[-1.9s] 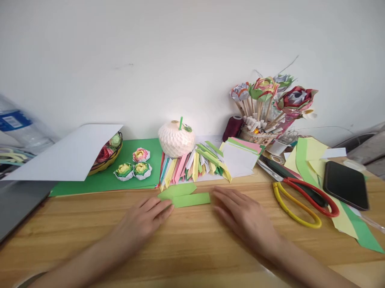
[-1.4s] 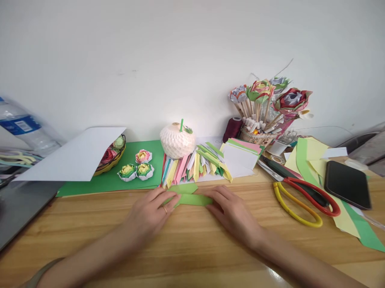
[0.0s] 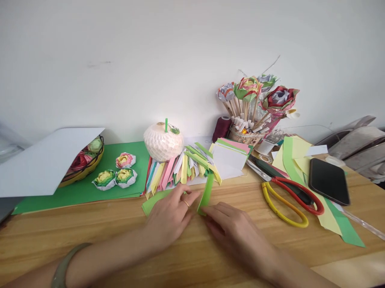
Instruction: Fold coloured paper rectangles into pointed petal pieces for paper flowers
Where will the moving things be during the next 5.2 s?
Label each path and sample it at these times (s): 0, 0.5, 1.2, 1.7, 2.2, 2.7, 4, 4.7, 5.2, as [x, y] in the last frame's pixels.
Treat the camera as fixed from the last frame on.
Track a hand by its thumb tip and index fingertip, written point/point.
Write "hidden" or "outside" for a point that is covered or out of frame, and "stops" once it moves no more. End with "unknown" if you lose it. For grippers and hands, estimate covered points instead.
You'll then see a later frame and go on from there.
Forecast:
light green paper rectangle: [206, 194] [202, 192] [200, 193] [201, 193] [202, 193] [204, 199] [212, 226] [209, 227] [209, 228]
left hand: [191, 208]/[199, 196] [195, 215]/[195, 218] [193, 220]/[196, 222] [191, 216]/[199, 213] [195, 216]/[200, 212] [191, 210]/[195, 206] [188, 213]/[197, 208] [190, 211]/[197, 207] [189, 214]/[198, 207]
right hand: [211, 218]/[200, 217] [204, 212]/[202, 217] [206, 203]/[207, 210] [207, 203]/[208, 209] [207, 204]/[208, 209] [207, 216]/[199, 213] [207, 200]/[206, 204] [208, 205]/[204, 210] [209, 206]/[205, 214]

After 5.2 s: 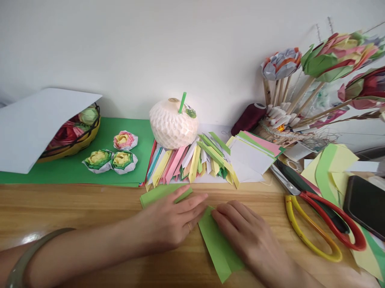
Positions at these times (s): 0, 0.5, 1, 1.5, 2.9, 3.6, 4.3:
light green paper rectangle: [218, 242] [218, 243] [216, 243] [215, 238] [208, 210] [209, 209] [215, 235]
left hand: [195, 221]/[206, 212] [198, 223]/[209, 213] [198, 220]/[206, 213] [197, 214]/[209, 206] [198, 247]/[201, 241] [201, 235]/[198, 235] [196, 229]/[204, 217]
right hand: [223, 220]/[213, 222] [222, 220]/[212, 222] [225, 222]/[210, 216] [230, 243]/[220, 251] [215, 224]/[217, 234] [223, 224]/[214, 230] [216, 209]/[213, 207]

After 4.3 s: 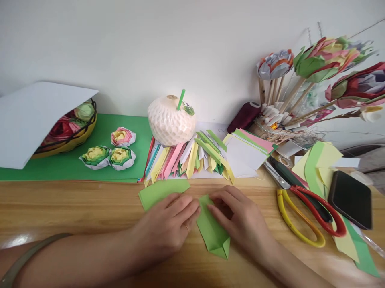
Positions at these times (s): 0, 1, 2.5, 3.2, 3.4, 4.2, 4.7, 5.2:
light green paper rectangle: [212, 226] [212, 228] [206, 205] [206, 202] stops
left hand: [195, 221]/[202, 210] [191, 215]/[202, 209] [195, 215]/[195, 212] [193, 203]/[190, 210] [195, 205]/[192, 211] [190, 199]/[189, 208] stops
right hand: [213, 202]/[210, 201] [215, 208]/[206, 208] [225, 210]/[221, 215] [224, 209]/[223, 220] [226, 208]/[225, 217] [224, 203]/[225, 214] stops

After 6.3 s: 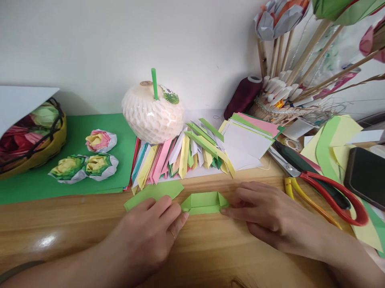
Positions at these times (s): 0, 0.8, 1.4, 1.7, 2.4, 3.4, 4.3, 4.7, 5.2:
light green paper rectangle: [204, 203] [218, 223] [203, 203] [202, 202] [202, 199] [203, 195] stops
left hand: [179, 218]/[188, 215] [205, 220]/[203, 196] [194, 216]/[203, 209] [187, 206]/[191, 196] [187, 207]/[190, 205] [187, 195]/[187, 201] [184, 197]/[186, 205] [184, 194]/[187, 204] [183, 194]/[186, 203]
right hand: [243, 216]/[222, 219] outside [221, 213]/[220, 216] [222, 211]/[212, 204] [225, 205]/[214, 199] [220, 194]/[220, 203] [222, 197]/[222, 203] [221, 194]/[222, 202] [220, 192]/[221, 201]

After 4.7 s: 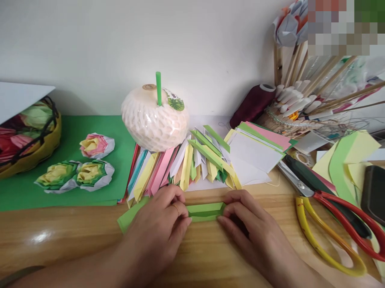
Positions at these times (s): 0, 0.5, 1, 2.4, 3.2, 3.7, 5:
light green paper rectangle: [205, 212] [203, 212] [204, 216] [202, 228] [198, 222] [195, 235] [220, 254]
left hand: [184, 211]/[186, 222] [182, 212]/[185, 222] [179, 216]/[183, 222] [196, 225]/[191, 227] [189, 215]/[186, 215] [195, 224]/[199, 227] [194, 227]/[206, 239]
right hand: [225, 214]/[226, 223] [224, 212]/[225, 222] [223, 212]/[224, 219] [217, 222]/[215, 226] [216, 208]/[219, 215] [213, 234]/[210, 235] [220, 252]/[210, 230]

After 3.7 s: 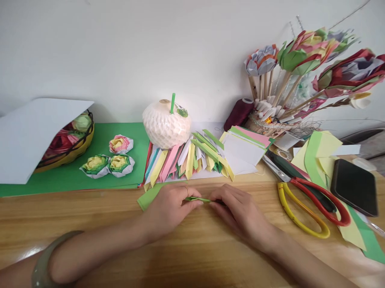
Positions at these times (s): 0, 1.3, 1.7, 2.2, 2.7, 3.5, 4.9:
light green paper rectangle: [200, 199] [216, 201] [208, 197] [207, 190] [244, 151] [220, 144] [220, 144]
light green paper rectangle: [151, 195] [151, 195] [151, 195] [151, 195] [151, 195] [172, 196] [192, 198]
light blue folded paper petal: [152, 163] [152, 163] [152, 163] [152, 163] [152, 163] [152, 163] [142, 162]
left hand: [199, 200]/[202, 202] [199, 196]/[207, 205] [194, 193]/[206, 200] [190, 184]/[197, 192] [181, 179]/[185, 184] [160, 222]/[164, 206] [147, 181]/[152, 173]
right hand: [212, 202]/[211, 205] [217, 205]/[210, 199] [222, 196]/[219, 211] [221, 193]/[222, 207] [261, 160]/[246, 167] [221, 179]/[208, 176] [213, 214]/[194, 206]

